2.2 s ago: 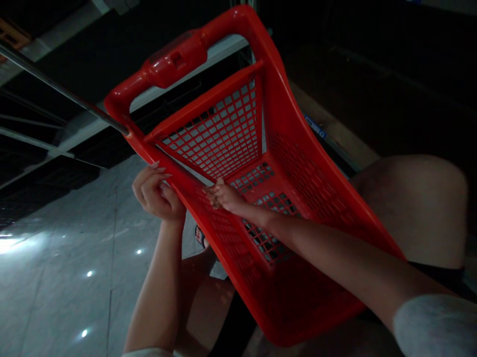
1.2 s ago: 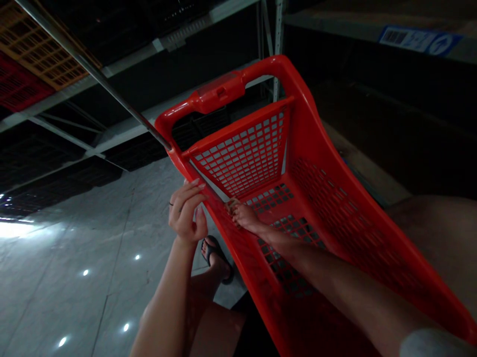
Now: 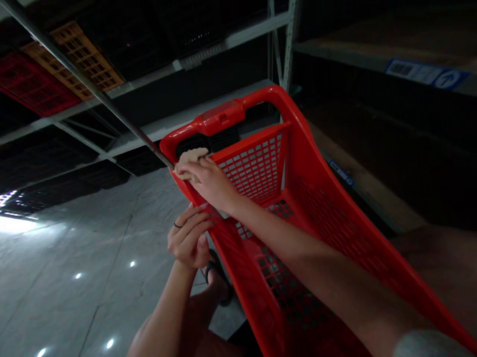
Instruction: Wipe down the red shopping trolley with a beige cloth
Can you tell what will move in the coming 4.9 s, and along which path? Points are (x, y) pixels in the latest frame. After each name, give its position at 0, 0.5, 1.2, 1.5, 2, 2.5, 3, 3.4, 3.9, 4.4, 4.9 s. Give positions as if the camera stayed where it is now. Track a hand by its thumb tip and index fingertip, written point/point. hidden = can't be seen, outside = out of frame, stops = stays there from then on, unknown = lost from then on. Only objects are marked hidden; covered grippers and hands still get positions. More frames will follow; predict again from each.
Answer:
red shopping trolley: (272, 223) (255, 219) (261, 229) (261, 231) (258, 226) (260, 227) (258, 226) (256, 227) (263, 230) (266, 227) (268, 226)
beige cloth: (191, 162) (227, 147) (273, 128) (277, 137) (283, 146) (275, 201) (261, 136) (261, 201) (245, 169) (237, 178) (234, 191)
left hand: (202, 236)/(216, 226) (205, 226)/(215, 225) (210, 224)/(218, 224) (211, 224)/(219, 223) (209, 221)/(216, 222) (212, 218)/(219, 218) (212, 220)/(220, 220) (211, 218)/(218, 218) (221, 232)/(227, 235) (225, 235)/(227, 239) (226, 227)/(228, 234)

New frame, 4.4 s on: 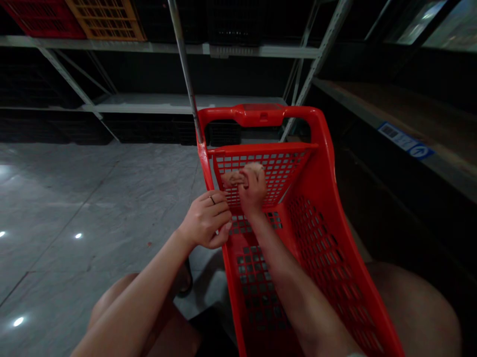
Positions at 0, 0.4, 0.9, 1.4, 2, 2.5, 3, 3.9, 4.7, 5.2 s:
red shopping trolley: (268, 223) (271, 223) (270, 218) (269, 223) (274, 227) (279, 225) (262, 206) (236, 184) (232, 185) (236, 204)
beige cloth: (242, 176) (233, 187) (232, 149) (243, 191) (261, 207) (272, 171) (258, 199) (259, 225) (287, 233) (304, 230)
left hand: (228, 222)/(227, 226) (231, 215)/(230, 222) (231, 212)/(229, 219) (252, 227)/(242, 232) (254, 217)/(245, 223) (260, 218)/(247, 226) (252, 203)/(242, 206) (251, 198)/(235, 204) (262, 203)/(245, 207) (184, 193)/(177, 200)
right hand: (244, 181)/(239, 172) (232, 196)/(227, 189) (232, 156)/(225, 144) (241, 198)/(237, 191) (269, 206)/(267, 201) (280, 179)/(275, 168) (260, 211)/(253, 201) (260, 239)/(248, 214) (290, 241)/(279, 222) (310, 231)/(300, 223)

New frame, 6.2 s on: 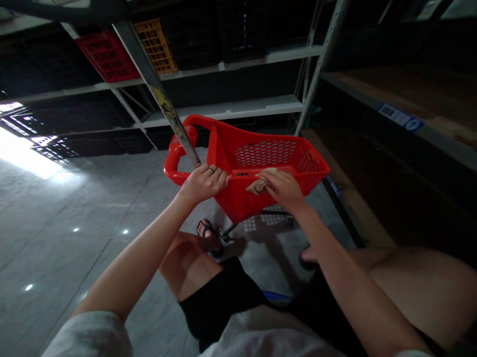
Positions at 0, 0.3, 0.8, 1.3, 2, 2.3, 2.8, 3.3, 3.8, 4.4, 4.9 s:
red shopping trolley: (247, 171) (250, 170) (253, 170) (251, 170) (256, 163) (252, 160) (253, 163) (250, 168) stops
beige cloth: (260, 182) (236, 184) (224, 184) (264, 180) (279, 171) (255, 170) (245, 193) (244, 204) (250, 201) (272, 192) (329, 177)
left hand: (227, 176)/(222, 181) (218, 184)/(221, 181) (209, 158)/(203, 166) (209, 160)/(202, 167) (229, 180)/(243, 166) (244, 167)/(241, 174) (239, 170)/(236, 174) (243, 175)/(238, 177) (242, 183)/(239, 183) (255, 180)/(248, 186) (270, 180)/(273, 183)
right hand: (267, 183)/(257, 174) (242, 182)/(232, 174) (229, 183)/(217, 172) (267, 181)/(258, 173) (282, 171)/(273, 164) (254, 174)/(247, 164) (246, 195)/(245, 186) (248, 205)/(247, 199) (250, 205)/(247, 202) (270, 196)/(271, 188) (328, 183)/(332, 177)

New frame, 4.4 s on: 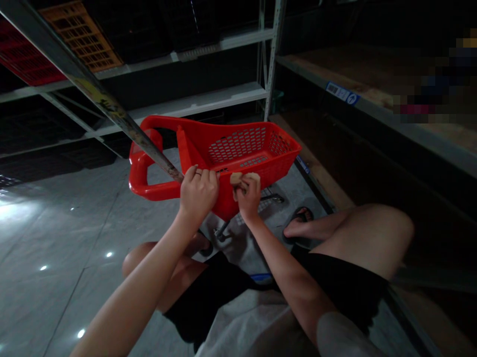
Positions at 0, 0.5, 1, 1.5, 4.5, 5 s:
red shopping trolley: (218, 165) (219, 162) (219, 165) (217, 163) (219, 142) (216, 144)
beige cloth: (242, 182) (292, 158) (284, 166) (264, 180) (251, 159) (241, 162)
left hand: (218, 174)/(214, 181) (236, 171)/(240, 173) (234, 174)/(240, 172) (236, 171)/(240, 171) (235, 144)/(234, 146) (207, 152)/(206, 151)
right hand: (241, 186)/(241, 179) (292, 164)/(294, 157) (285, 169)/(286, 165) (260, 184)/(263, 179) (247, 167)/(247, 164) (238, 165)/(237, 162)

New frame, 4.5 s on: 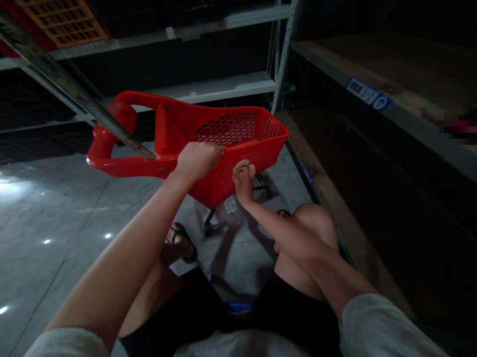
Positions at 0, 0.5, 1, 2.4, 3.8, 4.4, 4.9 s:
red shopping trolley: (201, 147) (195, 151) (194, 148) (200, 149) (186, 158) (184, 162) (179, 162)
beige cloth: (243, 169) (229, 172) (221, 196) (207, 193) (221, 198) (181, 181) (189, 199)
left hand: (220, 153)/(221, 153) (181, 161)/(184, 158) (179, 156)/(183, 154) (193, 158)/(195, 156) (124, 170)/(120, 157) (134, 170)/(134, 159) (137, 170)/(134, 160)
right hand: (238, 177)/(237, 173) (225, 176)/(225, 172) (219, 199)/(218, 200) (215, 185)/(209, 187) (220, 197)/(215, 199) (178, 191)/(173, 189) (191, 201)/(187, 197)

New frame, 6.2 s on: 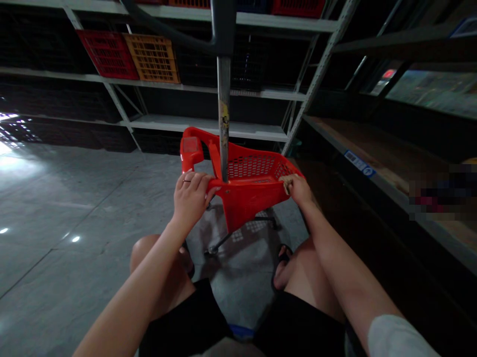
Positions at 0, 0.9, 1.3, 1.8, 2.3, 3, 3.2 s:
red shopping trolley: (238, 180) (235, 178) (233, 183) (233, 183) (232, 185) stops
beige cloth: hidden (254, 194) (261, 154) (255, 185) (296, 115) (281, 199) (287, 214)
left hand: (213, 187)/(212, 179) (232, 194)/(237, 187) (223, 184)/(225, 195) (228, 184)/(229, 194) (255, 191)/(253, 198) (197, 169)/(204, 161) (198, 172)/(206, 165)

